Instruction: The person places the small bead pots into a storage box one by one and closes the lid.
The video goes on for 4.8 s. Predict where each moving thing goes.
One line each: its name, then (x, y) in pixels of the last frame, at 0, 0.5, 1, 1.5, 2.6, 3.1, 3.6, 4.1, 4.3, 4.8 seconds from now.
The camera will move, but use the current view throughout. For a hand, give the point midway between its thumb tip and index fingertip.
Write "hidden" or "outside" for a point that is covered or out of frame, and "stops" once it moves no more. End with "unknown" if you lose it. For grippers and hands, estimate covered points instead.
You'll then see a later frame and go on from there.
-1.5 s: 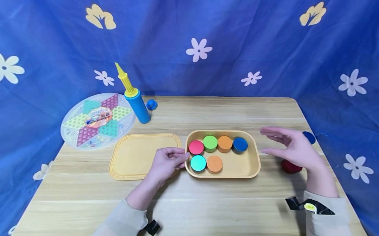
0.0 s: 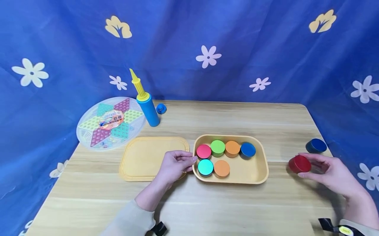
red bead pot: (300, 165) (287, 151) (252, 156) (239, 167) (236, 171) stops
blue bead pot: (316, 146) (316, 146) (316, 146) (316, 146) (316, 146) (316, 146) (316, 145) (310, 141) (299, 139) (280, 139)
right hand: (289, 164) (278, 154) (242, 159) (228, 170) (257, 149) (304, 135) (311, 141) (302, 139) (292, 137) (272, 139)

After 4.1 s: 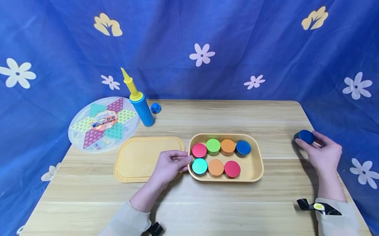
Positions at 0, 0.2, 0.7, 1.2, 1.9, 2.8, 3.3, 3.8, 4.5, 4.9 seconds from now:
blue bead pot: (304, 138) (293, 136) (275, 136) (258, 145) (249, 163) (249, 168) stops
right hand: (297, 136) (287, 135) (267, 137) (248, 148) (237, 165) (235, 168) (235, 165) (236, 160) (232, 149) (221, 142)

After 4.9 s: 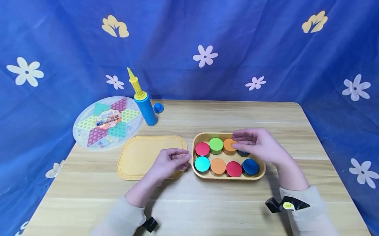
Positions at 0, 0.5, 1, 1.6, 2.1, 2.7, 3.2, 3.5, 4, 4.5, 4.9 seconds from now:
beige storage box lid: (152, 157) (152, 157) (152, 157) (152, 157) (152, 158) (148, 148) (148, 139) (150, 135) (164, 121) (170, 121) (172, 120)
left hand: (179, 156) (133, 146) (105, 150) (101, 162) (103, 159) (102, 155) (99, 144) (100, 135) (110, 121) (113, 118) (121, 120)
right hand: (223, 141) (204, 136) (175, 136) (168, 134) (169, 140) (166, 129) (168, 125) (173, 125) (189, 112) (202, 115) (204, 117)

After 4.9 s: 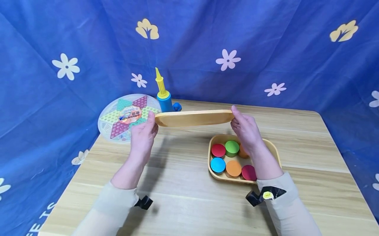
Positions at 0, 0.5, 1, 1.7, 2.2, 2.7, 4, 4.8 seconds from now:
beige storage box lid: (194, 119) (197, 121) (203, 125) (206, 126) (213, 126) (231, 131) (245, 156) (246, 157)
left hand: (147, 115) (152, 121) (161, 127) (167, 131) (175, 131) (191, 135) (209, 159) (210, 159)
right hand: (226, 117) (223, 118) (225, 130) (225, 132) (233, 133) (249, 139) (263, 164) (263, 164)

